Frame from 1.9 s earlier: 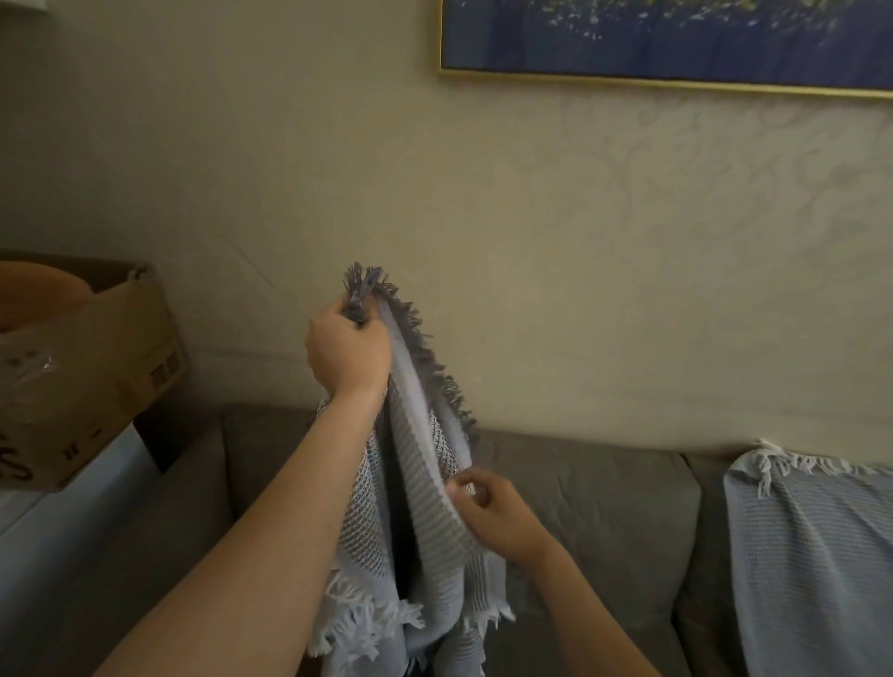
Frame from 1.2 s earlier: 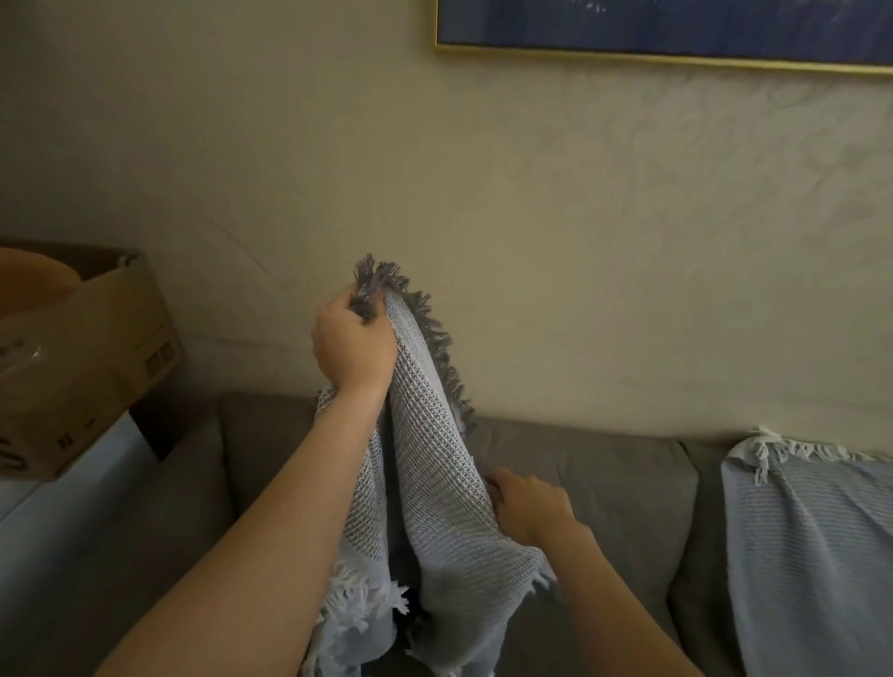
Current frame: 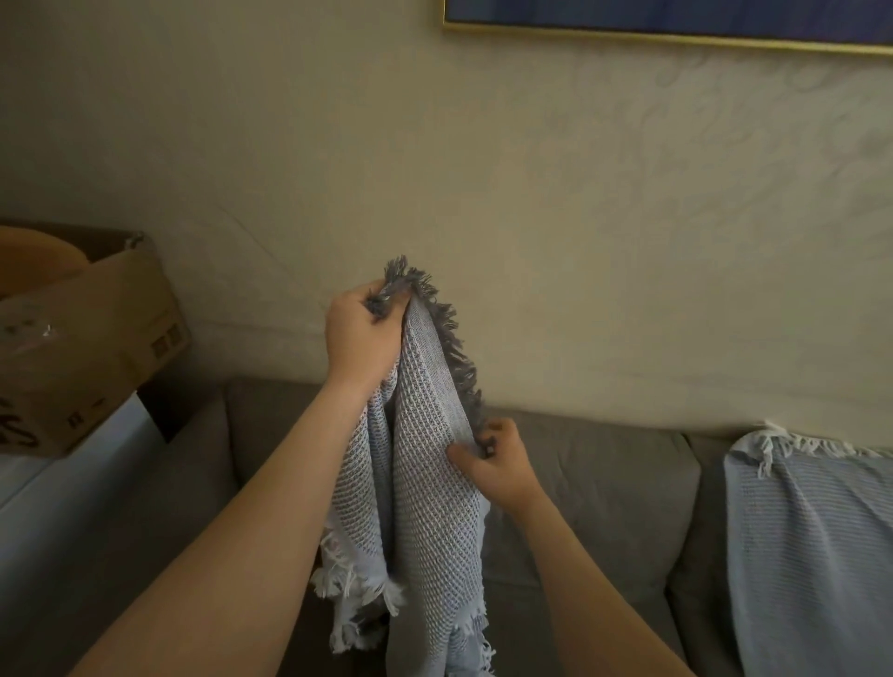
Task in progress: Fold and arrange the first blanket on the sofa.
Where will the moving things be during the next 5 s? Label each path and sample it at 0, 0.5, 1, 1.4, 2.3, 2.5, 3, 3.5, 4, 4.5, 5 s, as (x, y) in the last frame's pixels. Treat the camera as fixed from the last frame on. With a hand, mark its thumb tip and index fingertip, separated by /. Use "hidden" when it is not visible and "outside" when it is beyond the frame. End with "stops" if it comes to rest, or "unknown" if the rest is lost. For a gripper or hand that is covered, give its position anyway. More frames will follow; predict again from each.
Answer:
gray knitted fringed blanket: (421, 482) (421, 478) (427, 479) (424, 487) (463, 519) (460, 525) (439, 534) (451, 560) (441, 556) (413, 550) (423, 555)
left hand: (407, 284)/(411, 306) (408, 286)/(403, 323) (407, 289)/(412, 310) (419, 299)/(422, 319) (387, 366)/(386, 341) (387, 369)/(385, 336) (335, 371)/(341, 344) (462, 444)/(452, 419) (460, 434)/(452, 438) (409, 399)/(428, 402) (406, 404)/(426, 395)
right hand: (449, 449)/(476, 454) (461, 452)/(491, 456) (479, 435)/(499, 416) (465, 456)/(475, 460) (576, 462)/(568, 457) (547, 480)/(562, 491) (541, 476)/(522, 474) (490, 416)/(468, 405) (464, 418)/(484, 448) (472, 485)/(475, 448) (487, 496)/(480, 488)

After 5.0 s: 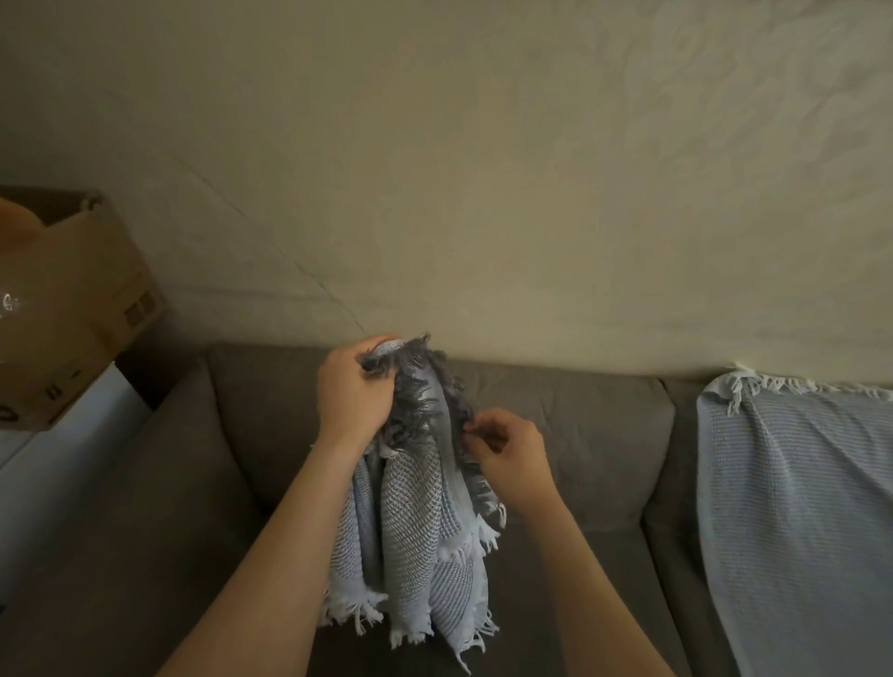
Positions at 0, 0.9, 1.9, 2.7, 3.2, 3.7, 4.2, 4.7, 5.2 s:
gray knitted fringed blanket: (414, 496) (414, 485) (418, 464) (437, 460) (464, 472) (454, 531) (459, 543) (473, 529) (458, 590)
left hand: (391, 355)/(410, 345) (386, 353)/(404, 340) (363, 340)/(388, 328) (358, 344)/(372, 323) (426, 377)/(397, 415) (467, 383)/(457, 428) (459, 491)/(428, 477) (390, 473)/(382, 502) (470, 491)/(446, 468)
right hand: (474, 440)/(467, 432) (477, 434)/(498, 449) (492, 454)/(517, 465) (495, 425)/(530, 443) (614, 331)/(602, 340) (438, 480)/(436, 419) (516, 453)/(528, 474) (579, 423)/(589, 440) (459, 484)/(460, 484)

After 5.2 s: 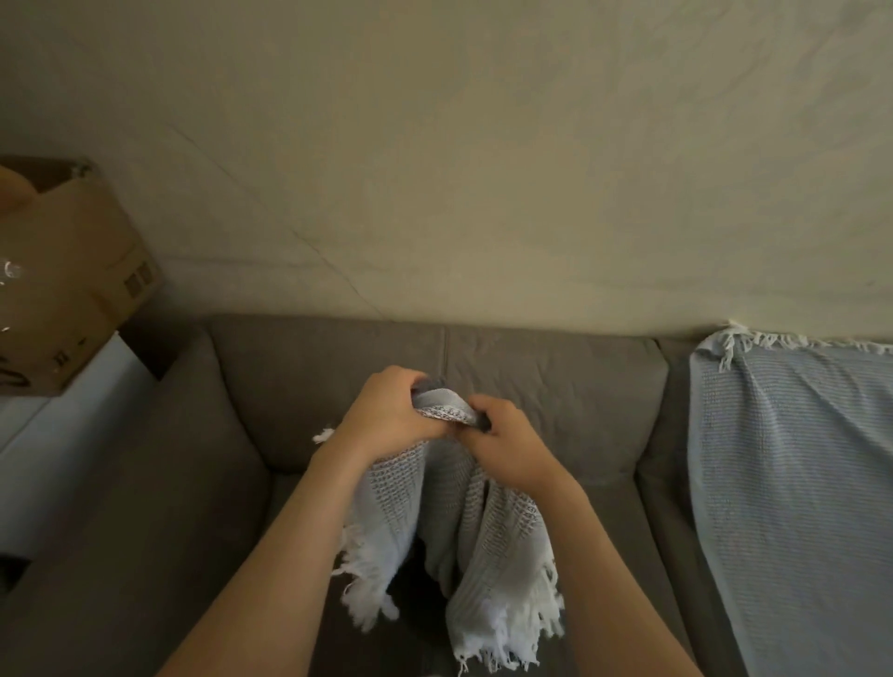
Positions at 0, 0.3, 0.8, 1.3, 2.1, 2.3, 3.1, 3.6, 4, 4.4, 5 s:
gray knitted fringed blanket: (453, 516) (449, 507) (460, 491) (452, 484) (456, 506) (454, 507) (441, 498) (458, 511) (445, 508) (443, 507) (444, 521)
left hand: (463, 428)/(441, 410) (432, 411)/(387, 417) (413, 354)/(416, 376) (374, 349)/(381, 360) (453, 403)/(461, 408) (449, 394)/(446, 398) (392, 378)/(375, 385) (391, 384)/(390, 387) (444, 373)/(434, 399) (447, 374)/(439, 404) (442, 395)/(454, 413)
right hand: (454, 425)/(455, 424) (469, 408)/(477, 421) (477, 387)/(462, 401) (480, 405)/(508, 369) (468, 399)/(462, 394) (466, 407)/(473, 409) (482, 367)/(489, 406) (546, 366)/(537, 391) (461, 382)/(480, 413) (461, 379)/(486, 411) (435, 432)/(452, 430)

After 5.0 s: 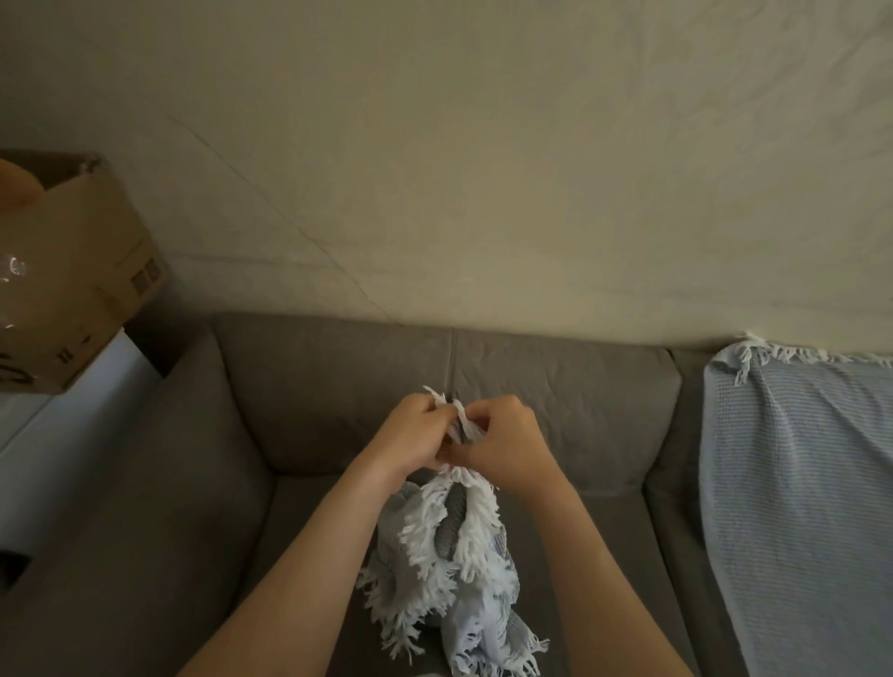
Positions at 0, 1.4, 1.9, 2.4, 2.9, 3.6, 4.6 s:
gray knitted fringed blanket: (449, 544) (504, 458) (449, 404) (467, 457) (491, 464) stops
left hand: (450, 411)/(462, 429) (446, 361)/(449, 351) (423, 291)/(397, 287) (396, 387)/(390, 375) (452, 368)/(436, 370) (471, 396)/(468, 371) (446, 393)/(446, 404)
right hand: (442, 450)/(460, 449) (636, 305)/(622, 313) (537, 325)/(566, 339) (500, 328)/(514, 296) (514, 319)/(532, 287) (504, 330)/(517, 307) (526, 341)/(538, 315)

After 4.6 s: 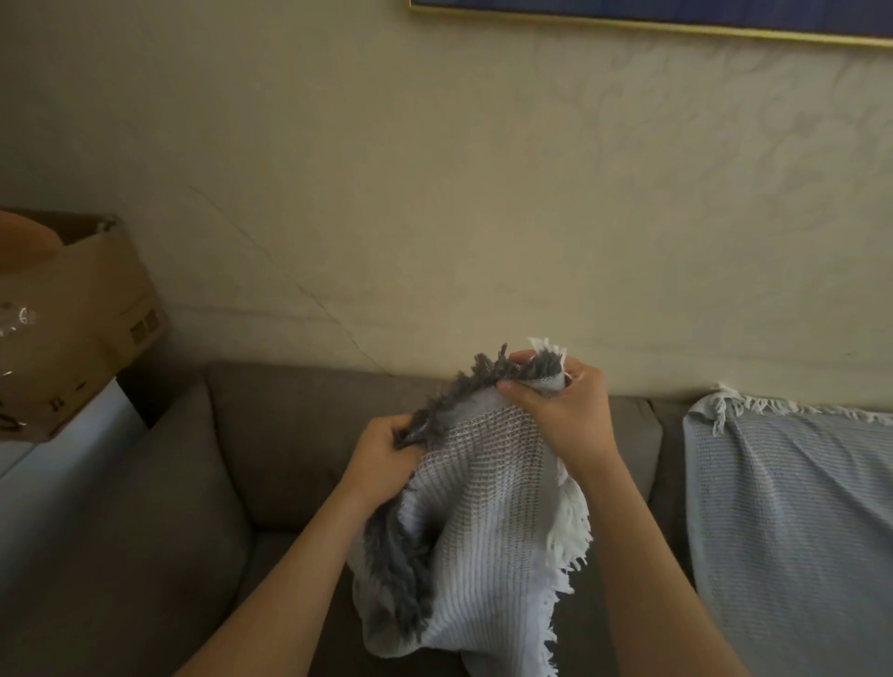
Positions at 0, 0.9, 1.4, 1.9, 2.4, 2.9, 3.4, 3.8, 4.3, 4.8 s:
gray knitted fringed blanket: (474, 510) (444, 499) (481, 484) (463, 431) (421, 399) (409, 446) (402, 474) (399, 501) (414, 511) (444, 526)
left hand: (433, 437)/(433, 448) (429, 403)/(460, 389) (421, 433)/(428, 439) (385, 343)/(389, 339) (377, 287)/(382, 256) (329, 361)/(330, 322) (367, 344)/(330, 332) (368, 361)/(327, 398) (356, 400)/(363, 388) (414, 460)/(469, 427)
right hand: (506, 387)/(516, 364) (501, 408)/(490, 407) (471, 365)/(503, 385) (516, 334)/(536, 363) (534, 358)/(528, 353) (520, 380)/(518, 374) (468, 402)/(497, 388) (485, 406)/(511, 414) (515, 403)/(518, 394) (523, 391)/(515, 394)

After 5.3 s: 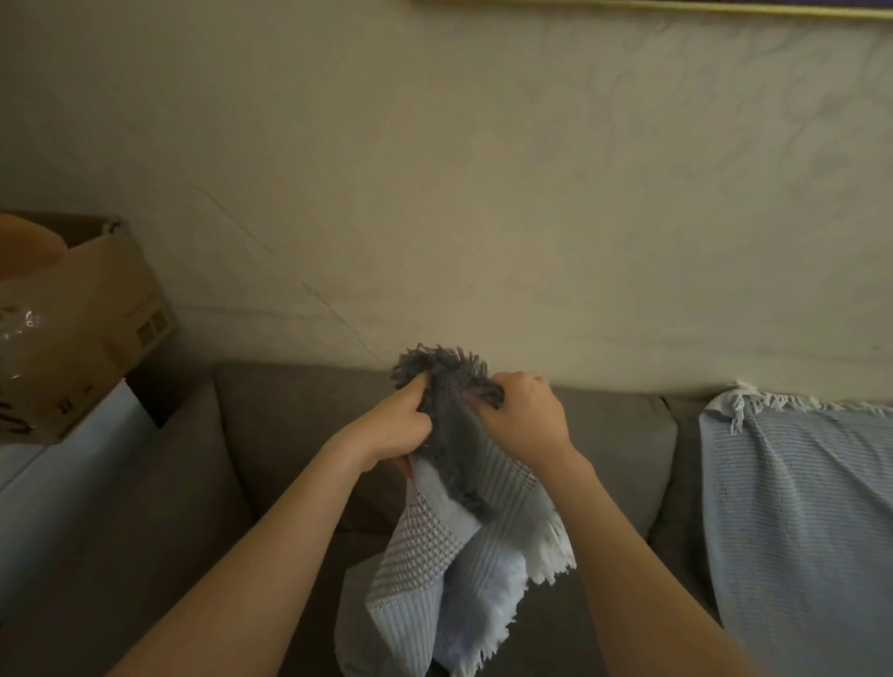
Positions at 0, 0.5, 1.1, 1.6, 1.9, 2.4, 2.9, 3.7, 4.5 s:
gray knitted fringed blanket: (453, 516) (435, 496) (428, 509) (427, 508) (433, 511) (439, 509) (429, 497) (419, 472) (372, 451)
left hand: (432, 419)/(442, 370) (417, 414)/(418, 347) (436, 404)/(411, 354) (432, 413)/(414, 365) (431, 411)/(404, 366) (411, 404)/(377, 368) (394, 385)/(354, 360) (407, 344)/(333, 298) (363, 314)/(337, 251)
right hand: (472, 395)/(502, 416) (485, 436)/(461, 418) (410, 461)/(415, 434) (439, 462)/(433, 452) (464, 452)/(481, 454) (482, 446)/(499, 443) (497, 432)/(475, 380) (438, 355)/(468, 376) (386, 346)/(394, 357)

